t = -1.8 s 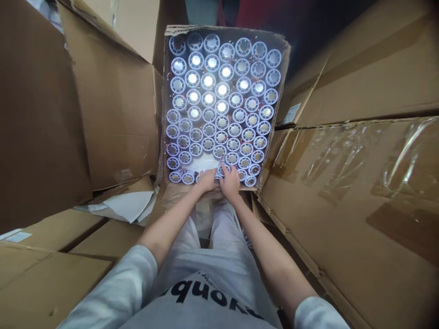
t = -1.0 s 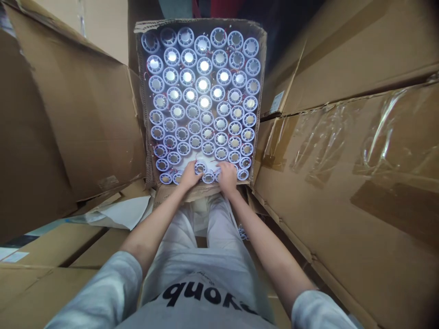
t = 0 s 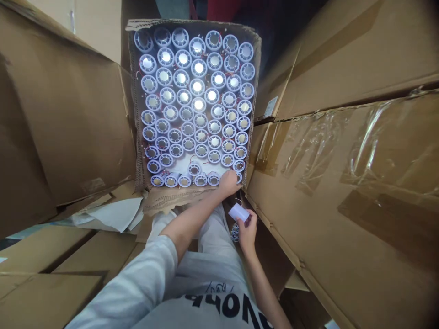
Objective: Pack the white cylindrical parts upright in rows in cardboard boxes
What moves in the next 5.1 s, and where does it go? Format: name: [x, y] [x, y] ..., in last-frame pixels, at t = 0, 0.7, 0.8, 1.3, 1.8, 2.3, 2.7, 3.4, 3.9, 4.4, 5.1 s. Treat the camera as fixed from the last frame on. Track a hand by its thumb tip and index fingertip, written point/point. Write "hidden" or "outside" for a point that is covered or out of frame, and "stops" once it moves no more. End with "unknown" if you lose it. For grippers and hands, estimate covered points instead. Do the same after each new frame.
white cylindrical part: [239, 214] [231, 187] [227, 176] [224, 173] [227, 173] [251, 211] [253, 212] hidden hidden outside outside
white cylindrical part: [232, 178] [216, 175] [206, 171] [190, 172] [201, 174] [224, 173] [227, 174] [38, 175] hidden outside outside
left hand: [238, 184]/[235, 176] [218, 177]/[216, 169] [210, 175]/[205, 166] [188, 168]/[192, 166] [207, 169]/[203, 170] [237, 168]/[239, 166] [239, 174]/[238, 171] unknown
right hand: [237, 216]/[244, 210] [234, 179]/[233, 177] [227, 170]/[231, 164] [224, 170]/[226, 157] [223, 174]/[233, 164] [246, 218]/[257, 210] [249, 218]/[256, 213] unknown

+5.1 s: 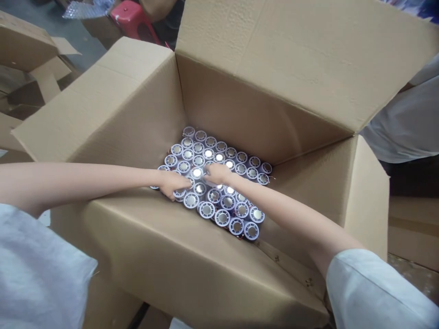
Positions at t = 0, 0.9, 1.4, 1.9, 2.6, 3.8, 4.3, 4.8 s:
white cylindrical part: [290, 239] [290, 239] [290, 239] [290, 239] [288, 241] outside [300, 293] [282, 273]
pair of white cylindrical parts: hidden hidden hidden [298, 253] [306, 251] outside outside [271, 297]
right hand: [203, 178]/[206, 174] [209, 187]/[204, 175] outside [297, 259]/[300, 246] [305, 249]/[304, 246] outside outside [273, 298]/[271, 294]

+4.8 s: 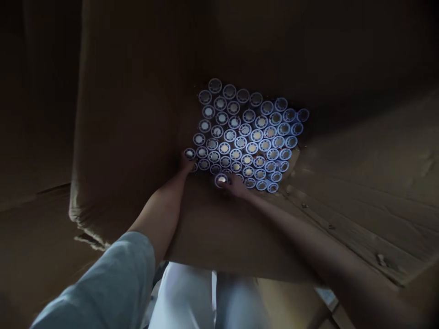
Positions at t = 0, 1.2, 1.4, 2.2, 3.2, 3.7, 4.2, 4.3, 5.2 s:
white cylindrical part: [189, 154] [202, 175] [203, 175] [204, 173] [204, 174] hidden hidden hidden hidden
left hand: [195, 160]/[186, 150] [204, 177]/[200, 169] [207, 179]/[202, 170] [201, 166]/[194, 161] [200, 174]/[197, 166] unknown
right hand: [219, 180]/[221, 175] [213, 183]/[217, 176] [212, 180]/[217, 175] [216, 182]/[221, 176] [232, 188]/[231, 184] unknown

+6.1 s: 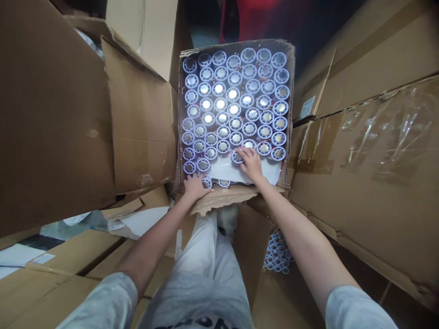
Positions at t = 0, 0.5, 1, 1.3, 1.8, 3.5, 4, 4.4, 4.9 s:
white cylindrical part: [237, 156] [242, 189] [222, 186] [221, 186] [222, 183] [285, 223] [281, 223] [284, 247] hidden
white cylindrical part: [249, 146] [234, 174] [216, 175] [213, 175] [215, 172] hidden hidden [294, 229] [264, 226]
pair of white cylindrical parts: [206, 183] [205, 184] [206, 183] [204, 181] [206, 180] hidden hidden [312, 249] [270, 205]
left hand: [213, 189]/[203, 176] [200, 187]/[206, 176] [210, 188]/[206, 172] [208, 187]/[205, 172] [206, 186]/[207, 169] unknown
right hand: [242, 162]/[235, 148] [234, 173]/[233, 167] [218, 171]/[213, 175] [216, 170]/[211, 174] [221, 167]/[215, 172] [271, 205]/[273, 198] [267, 206]/[271, 199] [295, 234]/[300, 229] [262, 228]/[264, 224]

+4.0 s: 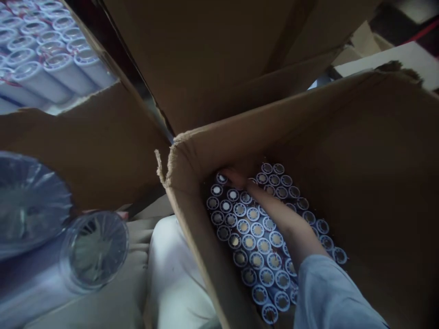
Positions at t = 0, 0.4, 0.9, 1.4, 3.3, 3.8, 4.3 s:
white cylindrical part: [222, 177] [241, 207] hidden hidden hidden hidden hidden
white cylindrical part: hidden [273, 183] [240, 216] [242, 212] hidden [241, 185] [275, 203]
pair of white cylindrical parts: hidden [280, 155] [220, 179] [219, 178] hidden hidden [237, 179]
right hand: [222, 185]/[218, 173] [277, 186]/[279, 176] [239, 223]/[237, 213] [238, 203]/[237, 205] [225, 184]/[220, 171] [233, 177]/[233, 172] [283, 193]/[270, 192]

